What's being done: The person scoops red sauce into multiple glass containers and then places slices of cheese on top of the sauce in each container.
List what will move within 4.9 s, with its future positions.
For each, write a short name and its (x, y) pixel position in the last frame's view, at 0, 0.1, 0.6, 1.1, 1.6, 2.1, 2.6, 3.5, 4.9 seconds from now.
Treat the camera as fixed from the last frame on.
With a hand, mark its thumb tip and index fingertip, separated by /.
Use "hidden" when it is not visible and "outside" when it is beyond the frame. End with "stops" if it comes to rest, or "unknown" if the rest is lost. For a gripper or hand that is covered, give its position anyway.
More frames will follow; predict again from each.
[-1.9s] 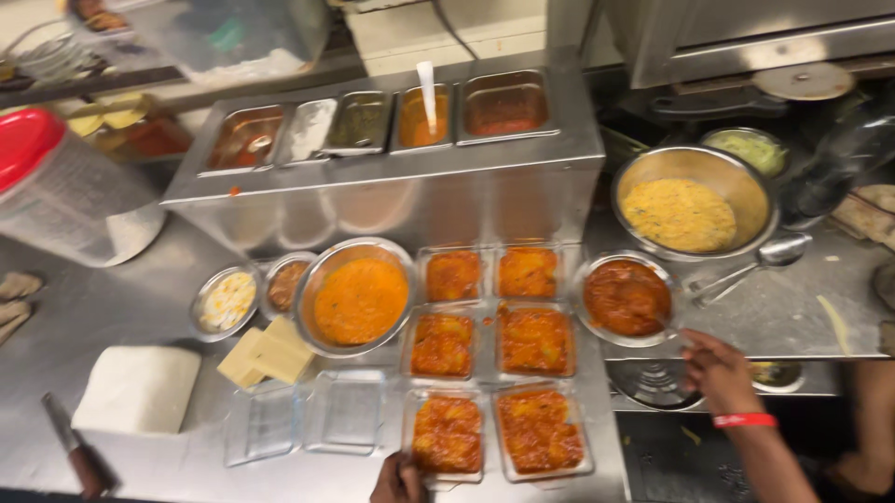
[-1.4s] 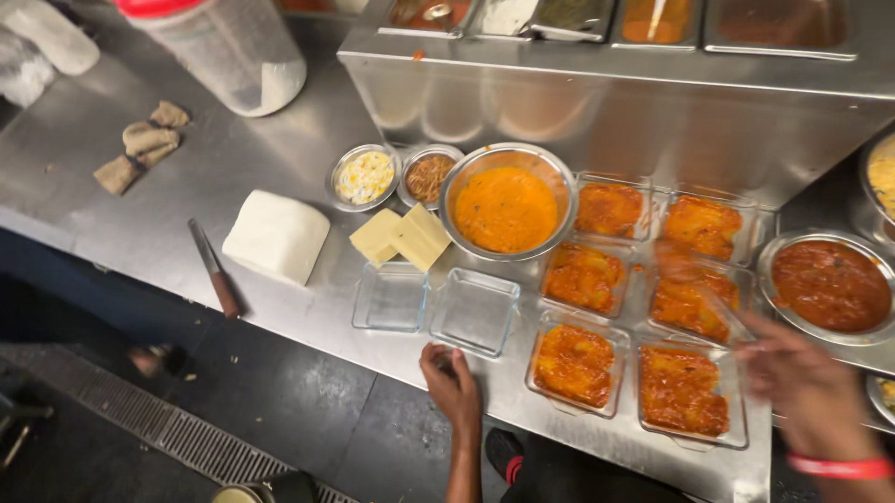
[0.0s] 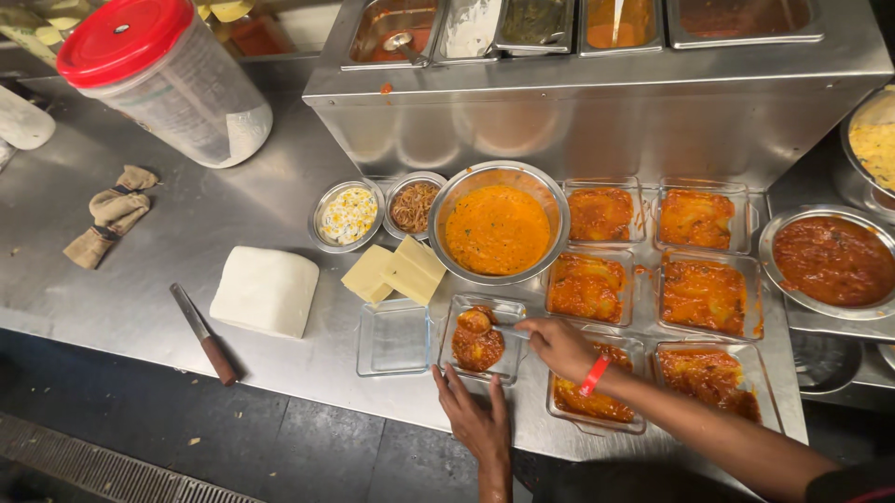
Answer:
metal spoon: (501, 328) (499, 344) (506, 335) (511, 340) (810, 257) (832, 314) (840, 280) (436, 345) (423, 327)
left hand: (496, 378)/(445, 364) (511, 381)/(442, 366) (518, 380)/(438, 364) (511, 376)/(439, 359) (513, 372)/(449, 351) (518, 374)/(451, 356) (520, 385)/(451, 361) (375, 372)/(354, 360) (378, 368)/(360, 355)
right hand: (521, 333)/(507, 323) (521, 334)/(507, 328) (535, 336)/(519, 329) (530, 338)/(517, 331) (837, 301)/(823, 262) (861, 327)/(838, 308) (826, 323)/(812, 296) (478, 364)/(446, 342) (450, 324)/(434, 322)

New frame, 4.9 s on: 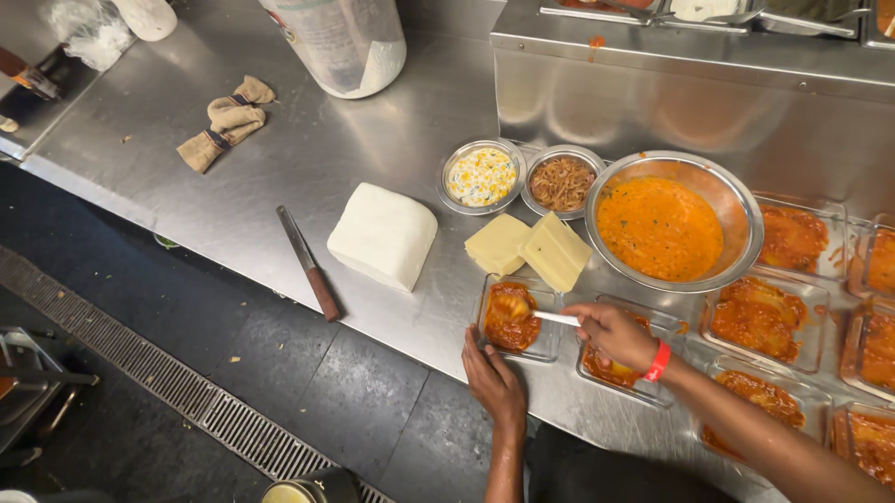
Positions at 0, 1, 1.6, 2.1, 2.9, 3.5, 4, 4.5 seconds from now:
metal spoon: (543, 314) (541, 346) (524, 346) (534, 366) outside (859, 359) (676, 352) (675, 344)
left hand: (488, 346)/(470, 327) (489, 344)/(469, 326) (486, 344)/(468, 326) (482, 339)/(461, 323) (507, 335)/(489, 343) (496, 336)/(461, 330) (498, 343)/(464, 335) (497, 345)/(464, 337)
right hand: (577, 320)/(555, 313) (579, 360)/(557, 342) (534, 366)/(534, 339) (533, 385)/(531, 359) outside outside (762, 398)/(717, 366) (712, 338)/(684, 331)

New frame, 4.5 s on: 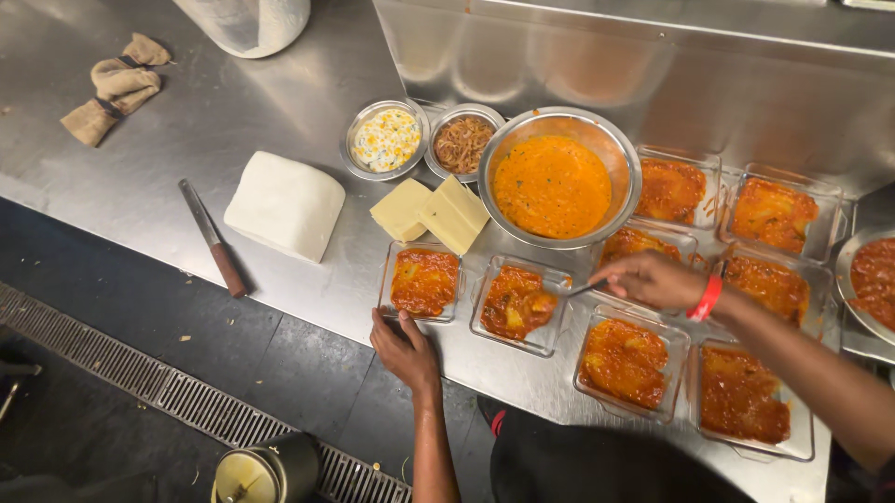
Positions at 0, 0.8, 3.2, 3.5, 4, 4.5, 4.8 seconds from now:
metal spoon: (568, 295) (573, 286) outside (825, 304) (681, 299) (653, 298) (650, 298)
left hand: (402, 307)/(371, 302) (400, 311)/(373, 307) (380, 272)/(383, 271) (368, 285)/(371, 284) (371, 296)/(372, 296) (368, 284)/(374, 282) (368, 282)/(369, 280)
right hand: (599, 287)/(577, 283) (595, 289)/(573, 278) outside (841, 365)/(836, 335) (692, 351)/(692, 316) (664, 329)/(654, 304) (677, 330)/(664, 304)

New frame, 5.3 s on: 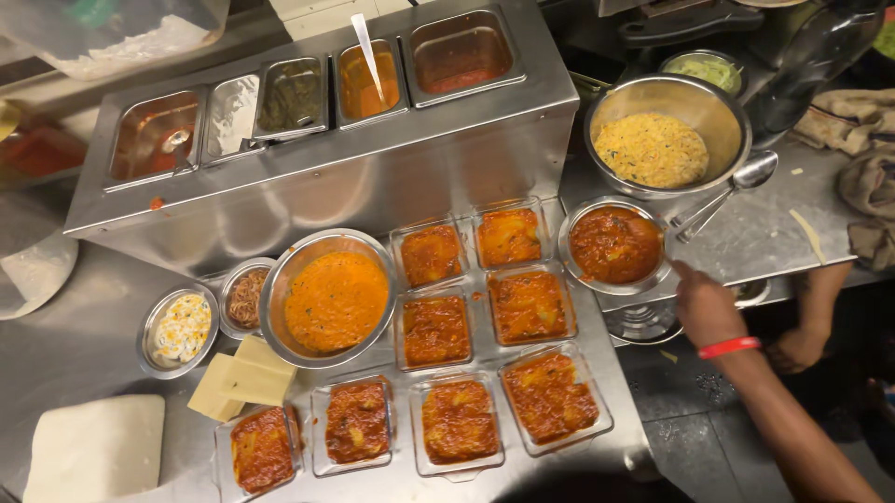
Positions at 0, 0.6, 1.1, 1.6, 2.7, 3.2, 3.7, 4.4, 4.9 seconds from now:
metal spoon: (661, 258) (616, 249) (552, 228) (537, 229) (552, 236) (662, 251) (648, 269) (562, 314) (571, 302)
right hand: (669, 283)/(657, 245) (648, 274)/(627, 250) (580, 250)/(552, 228) (566, 228)/(549, 222) (568, 236)/(553, 233) (690, 267)/(668, 248) (683, 287)/(663, 270) (601, 316)/(582, 308) (599, 314)/(582, 302)

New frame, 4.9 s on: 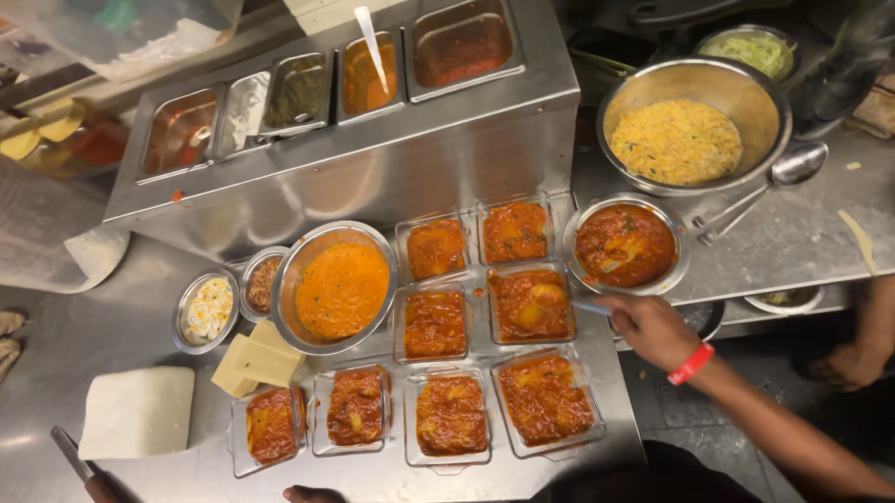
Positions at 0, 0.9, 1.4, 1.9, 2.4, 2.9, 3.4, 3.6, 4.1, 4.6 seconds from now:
metal spoon: (576, 303) (648, 262) hidden hidden hidden hidden hidden hidden hidden hidden
stack of square pale yellow slices: (273, 355) (273, 355) (276, 346) (261, 339) (225, 455) (242, 459) stops
right hand: (605, 318)/(588, 304) (664, 273)/(670, 254) (345, 412)/(336, 385) (277, 369)/(289, 335) (222, 442)/(217, 413) (241, 460)/(238, 429) (249, 460)/(240, 445) (255, 456)/(249, 447) (229, 436)/(222, 434) (235, 377)/(230, 374)

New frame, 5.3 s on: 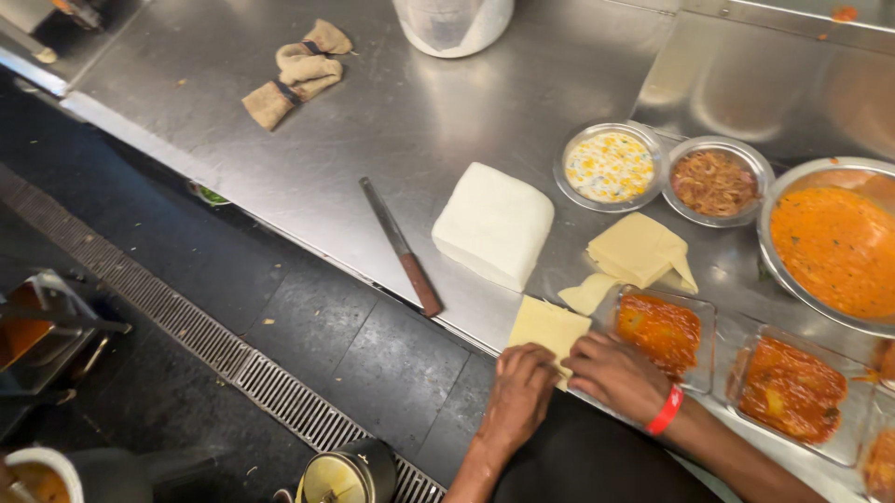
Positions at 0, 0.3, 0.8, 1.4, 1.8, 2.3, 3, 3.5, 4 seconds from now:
stack of square pale yellow slices: (547, 337) (557, 324) (551, 329) (566, 336) (584, 346) (566, 318) (550, 303) (550, 314) (551, 336)
left hand: (555, 384)/(556, 372) (554, 369)/(547, 356) (552, 364)/(505, 323) (498, 321)/(568, 289) (527, 332)/(595, 311) (514, 300)/(571, 283) (489, 285)/(535, 259) (524, 288)/(536, 272) (521, 324)/(518, 303)
right hand: (572, 387)/(567, 368) (559, 358)/(547, 344) (578, 292)/(575, 286) (590, 406)/(586, 380) (602, 406)/(601, 387) (521, 327)/(546, 302) (509, 295)/(529, 279) (558, 312)/(561, 298) (576, 343)/(570, 328)

